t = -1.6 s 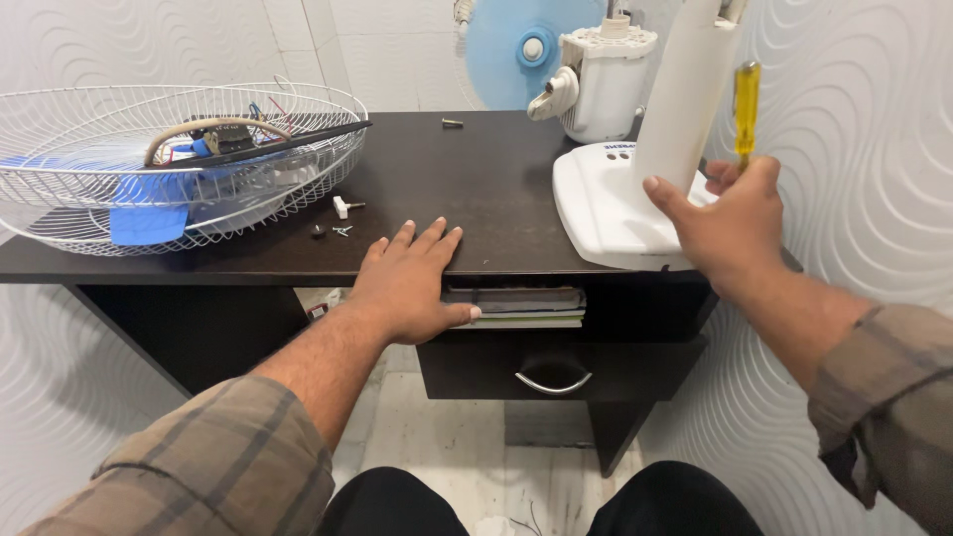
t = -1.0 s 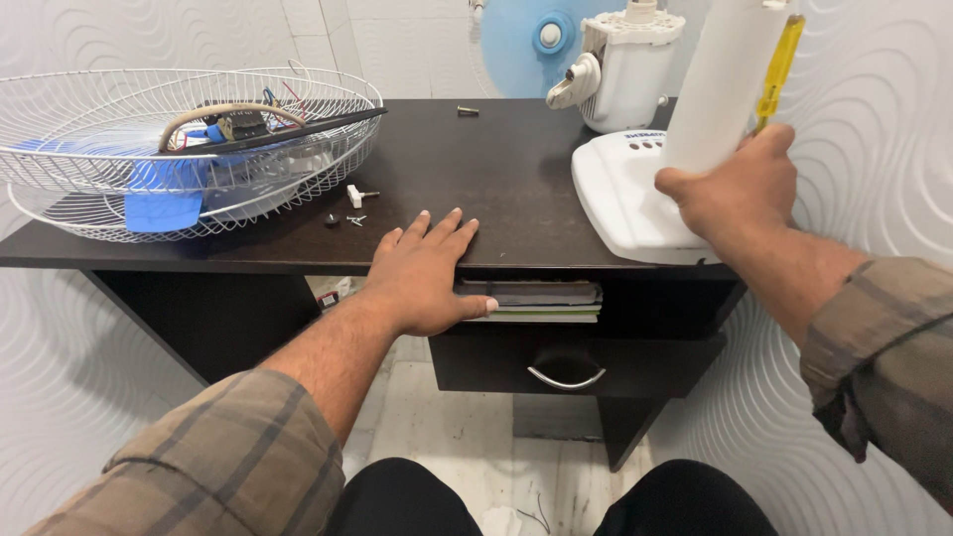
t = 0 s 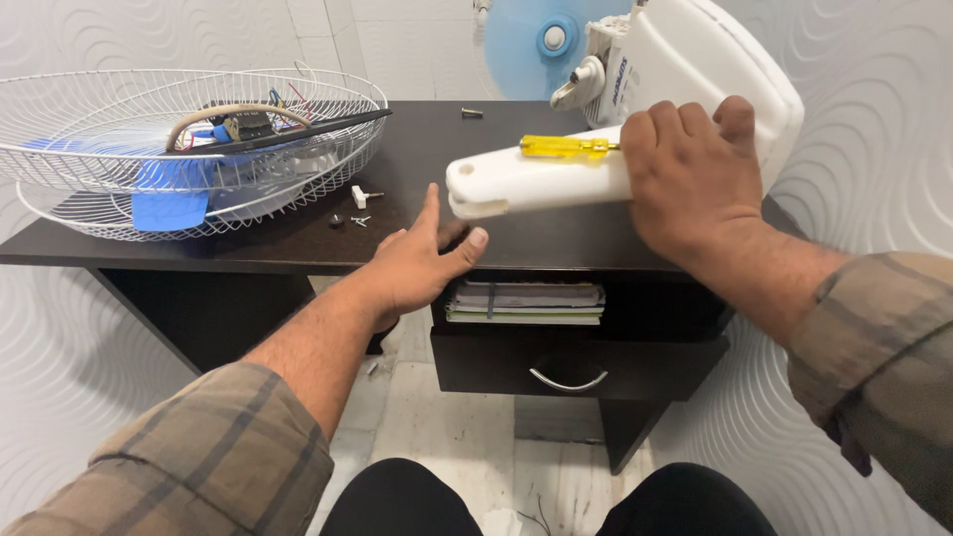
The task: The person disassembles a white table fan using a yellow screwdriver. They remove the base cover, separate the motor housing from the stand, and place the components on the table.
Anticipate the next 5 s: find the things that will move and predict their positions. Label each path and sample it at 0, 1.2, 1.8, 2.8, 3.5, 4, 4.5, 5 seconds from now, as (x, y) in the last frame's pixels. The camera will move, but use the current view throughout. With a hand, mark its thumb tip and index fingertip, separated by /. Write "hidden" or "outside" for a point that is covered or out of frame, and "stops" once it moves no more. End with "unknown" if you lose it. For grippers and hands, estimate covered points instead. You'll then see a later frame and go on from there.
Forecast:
white fan stand with base: (663, 127) (626, 151) (612, 147) (632, 158) (630, 168) (633, 178) (655, 170) (658, 170)
yellow screwdriver: (581, 147) (740, 144) (753, 140) (781, 149) (774, 152) (757, 155) (822, 154) (833, 130)
left hand: (485, 241)/(423, 190) (462, 212)/(463, 226) (471, 228)/(464, 224) (471, 229)/(453, 200) (470, 234)/(437, 204) (465, 231)/(443, 205) (485, 244)/(464, 195) (481, 225)/(446, 194)
right hand: (654, 168)/(643, 142) (682, 166)/(743, 161) (680, 180)/(723, 187) (705, 198)/(735, 196) (698, 213)/(726, 192) (693, 230)/(694, 180) (729, 179)/(720, 167) (826, 148)/(717, 155)

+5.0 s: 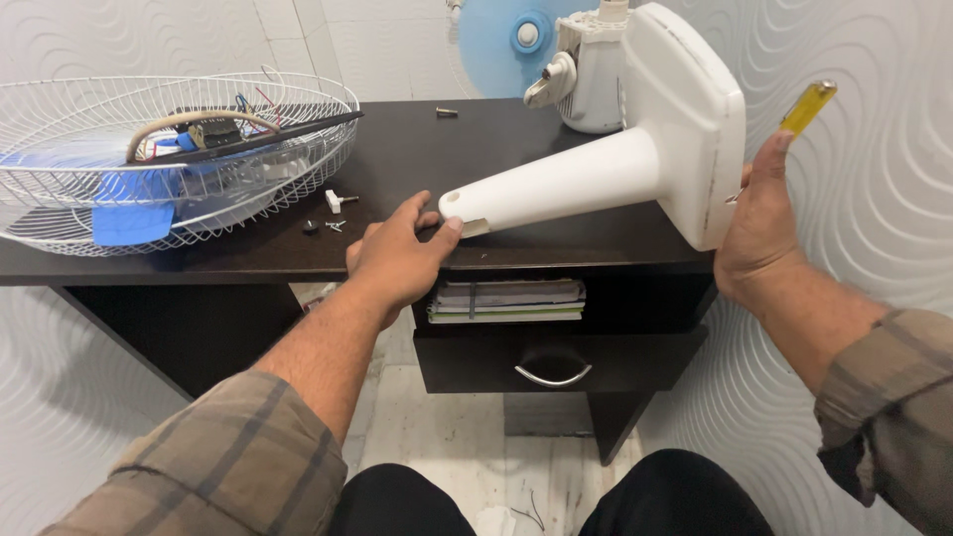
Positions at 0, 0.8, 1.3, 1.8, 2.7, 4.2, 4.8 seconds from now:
white fan stand with base: (630, 164) (582, 162) (662, 153) (656, 163) (645, 154) (690, 150) (636, 149)
yellow screwdriver: (798, 118) (590, 174) (512, 218) (496, 241) (457, 269) (554, 224) (509, 228)
left hand: (457, 225)/(421, 195) (455, 221)/(442, 195) (483, 220)/(458, 191) (397, 186)/(375, 172) (346, 116)/(317, 71) (466, 212)/(473, 219) (486, 230)/(472, 194)
right hand: (792, 136)/(688, 146) (584, 155)/(635, 127) (545, 228)/(543, 156) (528, 234)/(527, 184) (494, 223)/(501, 197) (581, 214)/(586, 175) (531, 223)/(535, 174)

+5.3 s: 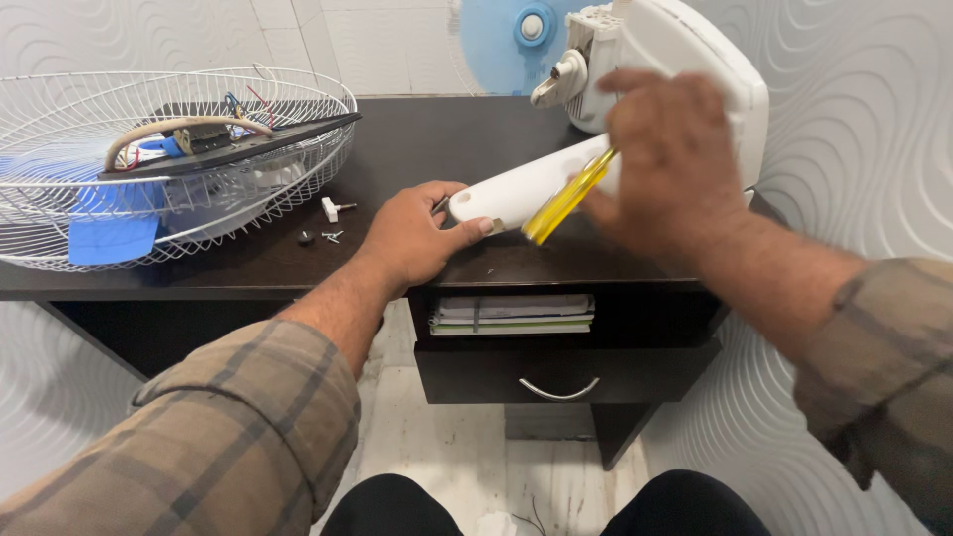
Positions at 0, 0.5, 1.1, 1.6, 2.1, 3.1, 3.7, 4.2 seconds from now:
white fan stand with base: (655, 127) (647, 155) (653, 150) (647, 158) (646, 159) (595, 140) (491, 119) (470, 97)
yellow screwdriver: (581, 188) (868, 61) (829, 127) (778, 150) (780, 144) (762, 138) (754, 144) (761, 141)
left hand: (490, 227)/(474, 195) (486, 225)/(467, 187) (482, 221)/(465, 183) (484, 227)/(464, 189) (495, 236)/(463, 206) (481, 253)/(431, 255) (456, 238)/(392, 253) (456, 201)/(386, 221)
right hand: (591, 180)/(622, 134) (810, 62)/(807, 80) (800, 130)/(729, 142) (705, 189)/(699, 151) (702, 189)/(693, 154) (686, 176)/(719, 174) (691, 171)/(721, 178) (701, 160)/(727, 176)

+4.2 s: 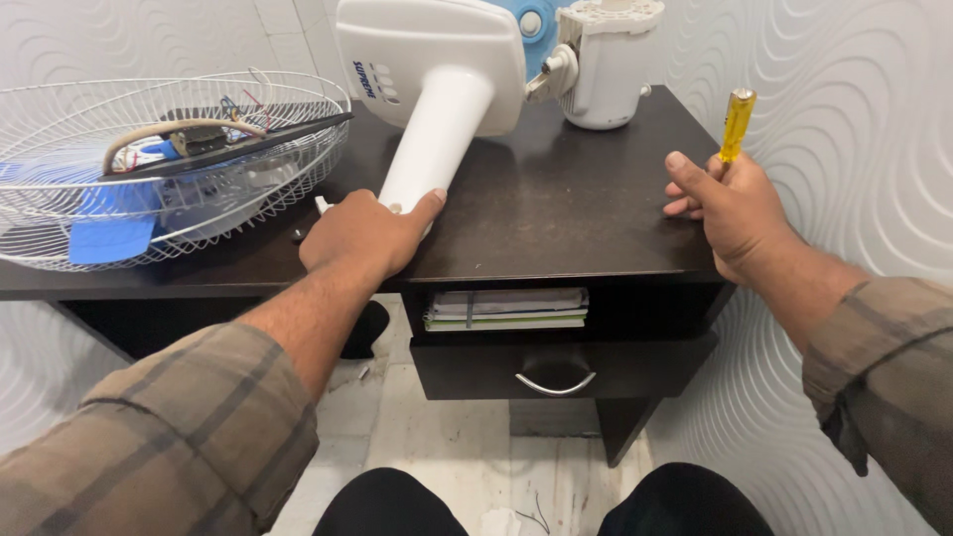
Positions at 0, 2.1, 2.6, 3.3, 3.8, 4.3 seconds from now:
white fan stand with base: (453, 101) (459, 64) (463, 56) (459, 77) (452, 102) (445, 109)
yellow screwdriver: (733, 137) hidden hidden (658, 29) (650, 38) (633, 74)
white fan motor housing: (606, 65) (606, 65) (618, 80) (632, 98) (631, 137) (613, 145)
left hand: (441, 201)/(375, 221) (448, 149)/(388, 161) (447, 151)/(388, 163) (445, 184)/(388, 192) (445, 217)/(387, 224) (451, 224)/(395, 232)

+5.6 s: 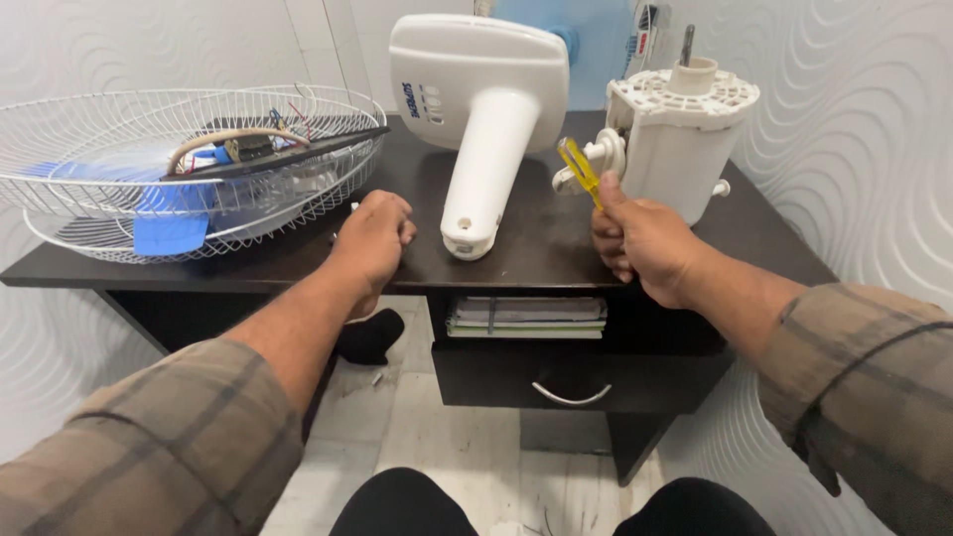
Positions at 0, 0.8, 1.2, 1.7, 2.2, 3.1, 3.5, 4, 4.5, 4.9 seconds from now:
white fan stand with base: (500, 119) (500, 119) (500, 119) (500, 119) (496, 113) (469, 98) (481, 104) (485, 113) stops
yellow screwdriver: (587, 180) (602, 179) (621, 189) (620, 185) (625, 186) (712, 179) (849, 20) (843, 3) (752, 11) (695, 28)
metal bolt: hidden (513, 186) (567, 227) (564, 239) (574, 235) (659, 210) (782, 53) hidden hidden hidden
left hand: (402, 210)/(414, 213) (508, 170)/(502, 167) (555, 226)/(547, 215) (516, 217)/(478, 167) (490, 226)/(460, 214) (443, 192)/(401, 118) (445, 213)/(434, 130) (461, 251)/(445, 166) (462, 219)/(455, 162) (466, 202)/(464, 205)
right hand: (609, 173)/(624, 233) (611, 196)/(598, 210) (586, 222)/(616, 222) (584, 241)/(619, 224) (588, 242)/(626, 227) (665, 219)/(692, 214) (800, 47)/(801, 53) (787, 50)/(807, 53) (683, 44)/(726, 46) (658, 94)/(681, 68)

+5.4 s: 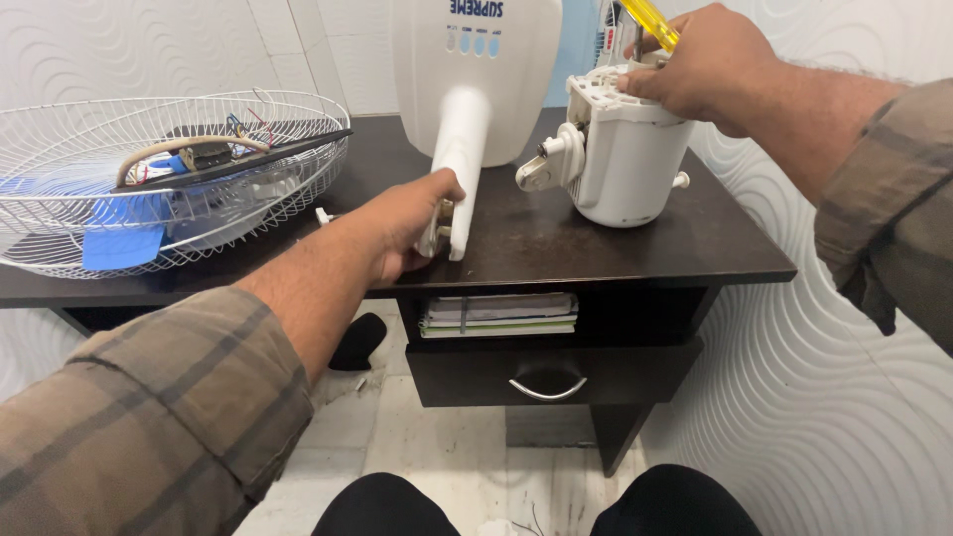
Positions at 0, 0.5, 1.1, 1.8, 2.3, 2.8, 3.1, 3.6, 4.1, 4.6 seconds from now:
white fan stand with base: (465, 113) (471, 109) (478, 102) (468, 105) (488, 116) (492, 111) stops
yellow screwdriver: (654, 24) (648, 26) (652, 30) (706, 36) (707, 51) (665, 142) (626, 201) (627, 206) (658, 200) (697, 178)
white fan motor housing: (628, 149) (624, 149) (625, 150) (643, 152) (651, 154) (645, 158) (625, 178) stops
left hand: (459, 190)/(460, 208) (462, 174)/(460, 191) (464, 203)/(428, 128) (452, 237)/(442, 137) (466, 261)/(464, 165) (460, 232)/(448, 169) (458, 235)/(444, 180) (474, 246)/(443, 178) (476, 258)/(445, 189) (478, 223)/(428, 176)
right hand: (619, 90)/(636, 64) (618, 92)/(637, 68) (622, 92)/(645, 69) (654, 98)/(684, 77) (658, 107)/(702, 99) (629, 174)/(673, 135) (610, 226)/(642, 186) (602, 243)/(642, 189) (616, 263)/(662, 177) (656, 188)/(683, 196)

